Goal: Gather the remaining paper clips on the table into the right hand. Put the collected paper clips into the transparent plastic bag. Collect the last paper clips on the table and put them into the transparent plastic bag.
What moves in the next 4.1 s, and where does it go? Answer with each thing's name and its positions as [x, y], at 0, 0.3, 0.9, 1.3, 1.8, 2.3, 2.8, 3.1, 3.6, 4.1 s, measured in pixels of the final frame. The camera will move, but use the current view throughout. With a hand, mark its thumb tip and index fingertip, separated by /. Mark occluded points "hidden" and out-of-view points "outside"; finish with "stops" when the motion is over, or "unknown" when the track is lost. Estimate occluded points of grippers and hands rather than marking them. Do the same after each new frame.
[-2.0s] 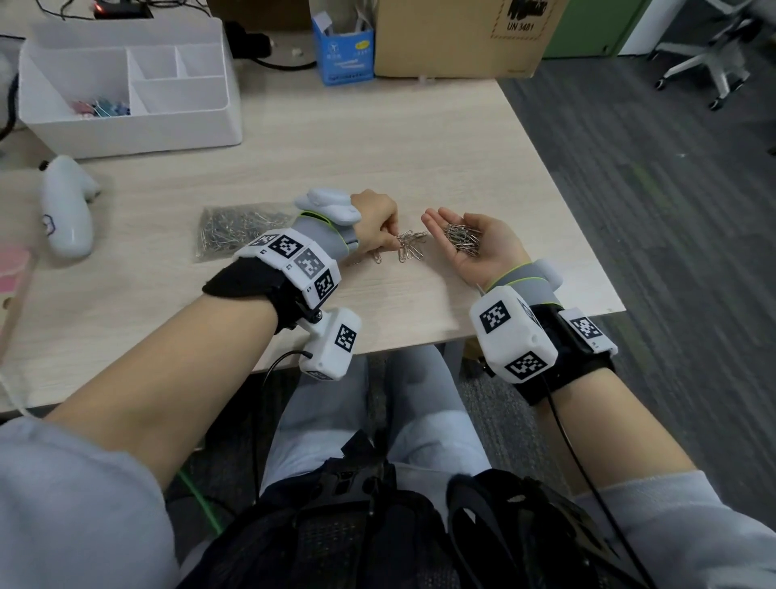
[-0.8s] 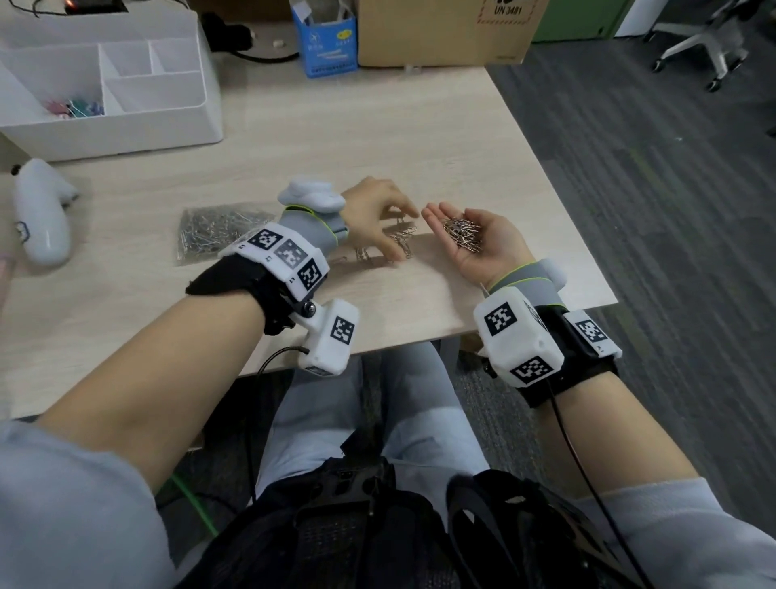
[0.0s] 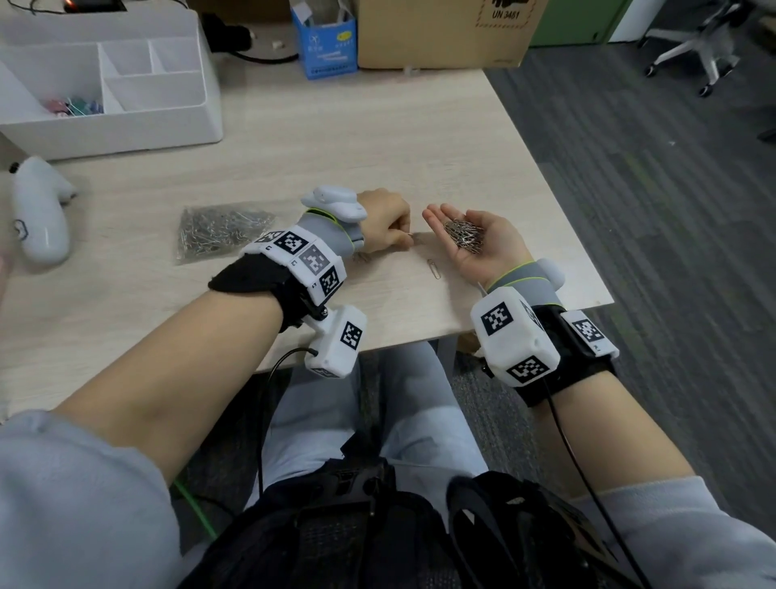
transparent plastic bag of paper clips: [223, 230] [223, 230] [264, 232] [288, 234] [241, 226] [239, 211] [215, 195] [269, 227] [222, 235] [222, 235]
handful of silver paper clips: [464, 234] [438, 229] [391, 222] [353, 215] [288, 185] hidden hidden hidden hidden hidden
left hand: [415, 239]/[406, 234] [426, 204]/[414, 201] [345, 201]/[302, 212] [319, 196]/[309, 212] [268, 164]/[269, 190] [245, 138]/[244, 163] [199, 102]/[205, 136] [277, 172]/[283, 194] [335, 259]/[345, 245] [367, 262]/[373, 238]
right hand: [462, 214]/[438, 208] [429, 207]/[409, 200] [387, 204]/[360, 195] [349, 198]/[316, 196] [297, 131]/[255, 187] [310, 138]/[281, 147] [234, 153]/[208, 159] [316, 202]/[294, 203] [426, 257]/[429, 243] [400, 252]/[391, 240]

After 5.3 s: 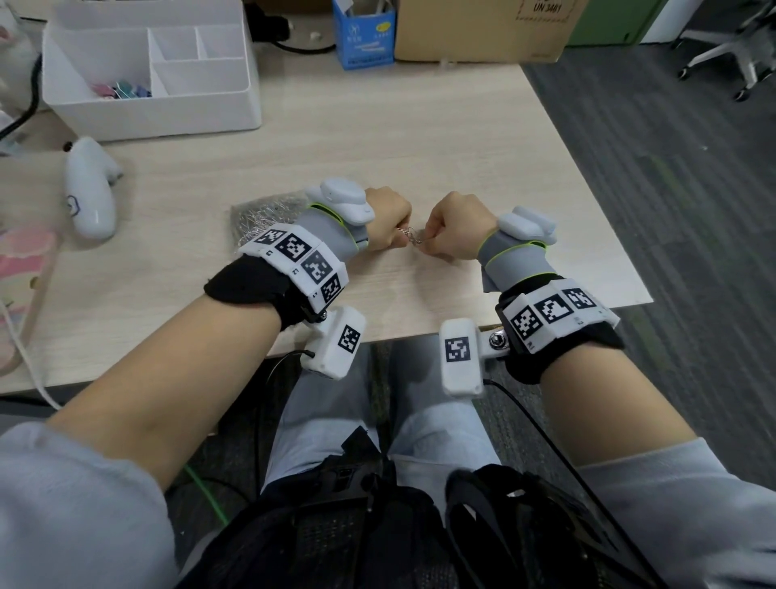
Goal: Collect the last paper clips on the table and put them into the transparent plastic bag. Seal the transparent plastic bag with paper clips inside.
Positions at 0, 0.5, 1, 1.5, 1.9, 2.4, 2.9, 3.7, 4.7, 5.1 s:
transparent plastic bag of paper clips: [264, 219] [264, 219] [264, 219] [264, 219] [264, 219] [339, 218] [324, 220] [284, 190] [356, 166] [353, 165]
small bunch of silver paper clips: [412, 234] [411, 229] [426, 196] [435, 199] [437, 208] [404, 206] [380, 191] hidden hidden hidden
left hand: [407, 237]/[399, 230] [405, 224]/[392, 222] [429, 180]/[427, 191] [446, 174]/[438, 177] [449, 175]/[441, 172] [357, 179]/[328, 190] [356, 170]/[342, 187] [290, 107]/[299, 125] [339, 105]/[333, 106] [311, 108]/[306, 108]
right hand: [418, 241]/[425, 238] [433, 243]/[427, 245] [429, 211]/[431, 200] [439, 205]/[417, 189] [430, 178]/[413, 173] [408, 183]/[380, 187] [383, 158]/[349, 175] [345, 125]/[328, 124] [389, 104]/[387, 70] [384, 105]/[384, 103]

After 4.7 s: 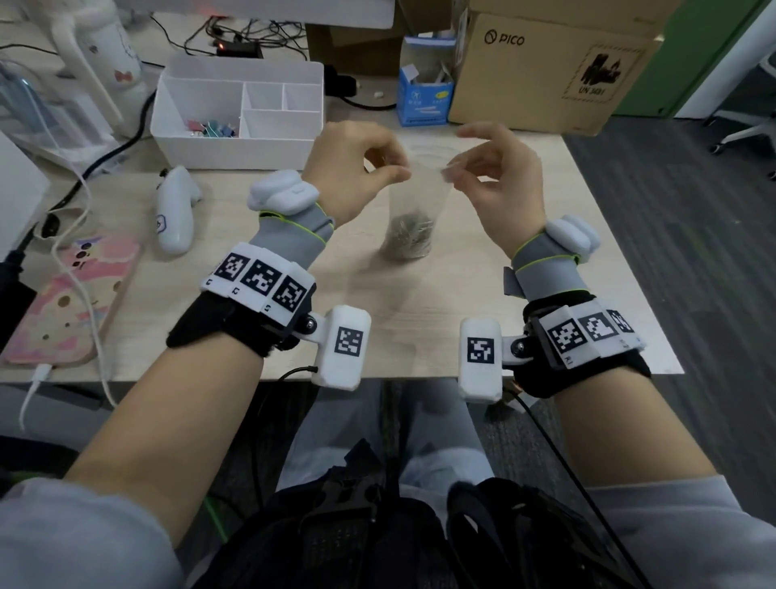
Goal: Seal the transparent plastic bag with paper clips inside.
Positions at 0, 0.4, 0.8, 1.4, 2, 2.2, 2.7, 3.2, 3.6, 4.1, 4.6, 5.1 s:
transparent plastic bag of paper clips: [412, 216] [410, 214] [403, 216] [402, 218] [403, 219] [403, 220] [402, 221] [404, 248] [410, 270] [409, 268] [405, 246] [398, 259]
left hand: [409, 167]/[403, 166] [383, 166]/[381, 166] [385, 157]/[380, 156] [403, 161]/[401, 161] [414, 161]/[412, 162] [420, 166]/[415, 163] [397, 164]/[386, 168] [392, 196]/[386, 203] [404, 241]/[393, 244] [391, 284]/[405, 258] [407, 254]/[381, 268] [405, 247]/[375, 272]
right hand: [452, 169]/[453, 142] [446, 170]/[448, 169] [447, 170]/[446, 170] [431, 169]/[432, 169] [423, 169]/[427, 168] [430, 171]/[436, 172] [431, 177]/[443, 180] [426, 215]/[437, 215] [429, 260]/[435, 260] [422, 253]/[421, 256] [407, 268]/[411, 252] [402, 262]/[424, 271]

